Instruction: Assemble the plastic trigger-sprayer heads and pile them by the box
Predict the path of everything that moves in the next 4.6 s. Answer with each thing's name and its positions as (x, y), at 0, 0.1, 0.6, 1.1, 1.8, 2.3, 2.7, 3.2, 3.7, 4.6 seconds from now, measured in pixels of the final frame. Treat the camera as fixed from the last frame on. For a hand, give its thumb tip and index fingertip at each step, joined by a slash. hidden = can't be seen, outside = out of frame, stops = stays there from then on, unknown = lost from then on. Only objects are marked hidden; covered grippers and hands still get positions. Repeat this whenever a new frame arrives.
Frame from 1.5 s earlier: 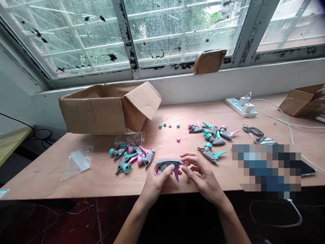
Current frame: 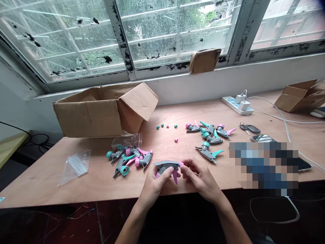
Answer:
right hand: (181, 167)/(179, 169) (181, 166)/(180, 172) (180, 169)/(180, 166) (183, 165)/(184, 177) (182, 166)/(182, 176) (179, 169)/(178, 164) (181, 168)/(180, 172) (180, 168)/(178, 166) (182, 165)/(184, 178) (179, 169)/(180, 175)

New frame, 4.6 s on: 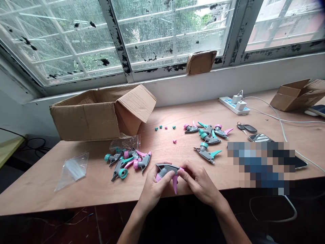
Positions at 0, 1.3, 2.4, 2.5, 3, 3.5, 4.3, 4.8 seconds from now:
grey sprayer head with pink trigger: (169, 169) (173, 179) (184, 182) (185, 182) (189, 174) (153, 162) (159, 159) (159, 159)
small pink nozzle cap: (181, 170) (186, 178) hidden hidden hidden (159, 157) (168, 157) (168, 157)
grey sprayer head with teal trigger: (205, 154) (205, 154) (205, 154) (205, 154) (205, 154) (205, 154) (200, 154) (173, 171)
left hand: (173, 170)/(171, 165) (178, 177)/(175, 189) (189, 180)/(187, 195) (192, 183)/(189, 195) (187, 179)/(185, 170) (149, 160)/(144, 160) (175, 176)/(177, 168) (172, 175)/(170, 170)
right hand: (178, 170)/(179, 177) (183, 179)/(187, 187) (198, 170)/(202, 189) (199, 167)/(206, 188) (202, 158)/(206, 179) (188, 160)/(192, 172) (201, 159)/(198, 152) (182, 166)/(174, 162)

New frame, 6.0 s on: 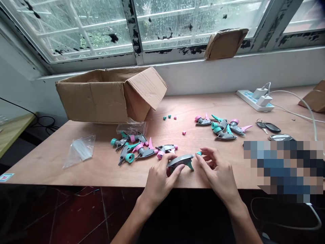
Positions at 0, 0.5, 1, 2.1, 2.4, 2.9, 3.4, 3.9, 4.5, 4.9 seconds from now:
small teal nozzle cap: (199, 154) (201, 153) (197, 160) (195, 162) stops
right hand: (199, 157)/(200, 153) (198, 159)/(196, 152) (195, 164)/(191, 157) (196, 167)/(193, 162) (198, 165)/(196, 156) (199, 166)/(197, 164) (201, 158)/(195, 164) (197, 166)/(193, 163) (196, 165)/(192, 161) (199, 160)/(194, 170)

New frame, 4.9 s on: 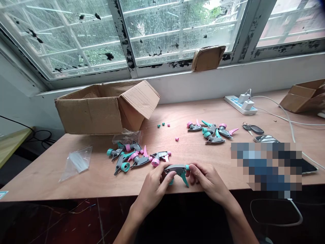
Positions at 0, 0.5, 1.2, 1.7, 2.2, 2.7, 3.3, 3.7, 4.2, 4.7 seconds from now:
left hand: (174, 173)/(175, 169) (175, 173)/(175, 170) (174, 171)/(174, 174) (171, 167)/(171, 176) (172, 170)/(173, 176) (170, 167)/(172, 175) (173, 171)/(174, 176) (172, 169)/(173, 176) (173, 171)/(173, 176) (171, 167)/(170, 177)
right hand: (189, 166)/(186, 175) (186, 169)/(186, 175) (187, 169)/(185, 171) (187, 173)/(183, 170) (186, 172)/(185, 174) (185, 174)/(183, 169) (187, 169)/(190, 182) (186, 174)/(182, 170) (186, 172)/(182, 178) (184, 175)/(181, 174)

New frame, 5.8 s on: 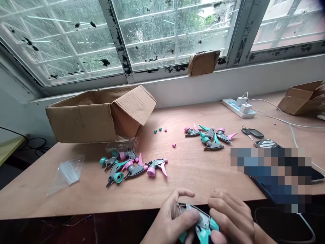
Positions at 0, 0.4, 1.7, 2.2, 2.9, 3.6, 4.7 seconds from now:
grey sprayer head with teal trigger: (198, 220) (195, 213) (205, 220) (139, 160) (139, 163) (128, 175) (141, 180)
small teal nozzle cap: (214, 224) (211, 207) (218, 207) hidden hidden hidden hidden
grey sprayer head with pink trigger: (192, 132) (192, 132) (192, 132) (192, 132) (192, 132) (187, 131) (179, 156)
left hand: (199, 213)/(196, 199) (203, 217)/(189, 197) (206, 220)/(206, 213) (152, 166)/(137, 156) (148, 170)/(129, 155) (163, 178)/(157, 158) (176, 186)/(176, 170)
right hand: (223, 239)/(211, 223) (217, 204)/(213, 224) (215, 194)/(219, 220) (204, 185)/(202, 191) (185, 155)/(184, 146) (170, 143)/(171, 140) (183, 153)/(179, 156)

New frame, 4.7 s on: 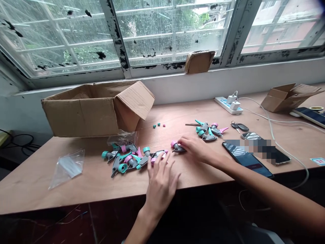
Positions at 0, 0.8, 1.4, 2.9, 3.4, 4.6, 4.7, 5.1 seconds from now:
grey sprayer head with pink trigger: (178, 147) (191, 167) (186, 160) (190, 159) (190, 159) (189, 166) (189, 166) (191, 164)
small pink nozzle cap: hidden hidden (206, 156) hidden hidden (208, 157) (206, 158) (198, 164)
left hand: (177, 172)/(176, 158) (191, 174)/(195, 167) (181, 167)/(187, 159) (185, 167)/(188, 163) (186, 169)/(188, 164) (192, 171)/(192, 164) stops
right hand: (182, 144)/(178, 147) (199, 156)/(195, 154) (199, 158)/(195, 155) (213, 147)/(212, 144) (204, 156)/(206, 148) (205, 153)/(202, 153) (199, 156)/(196, 156) (198, 161)/(189, 158)

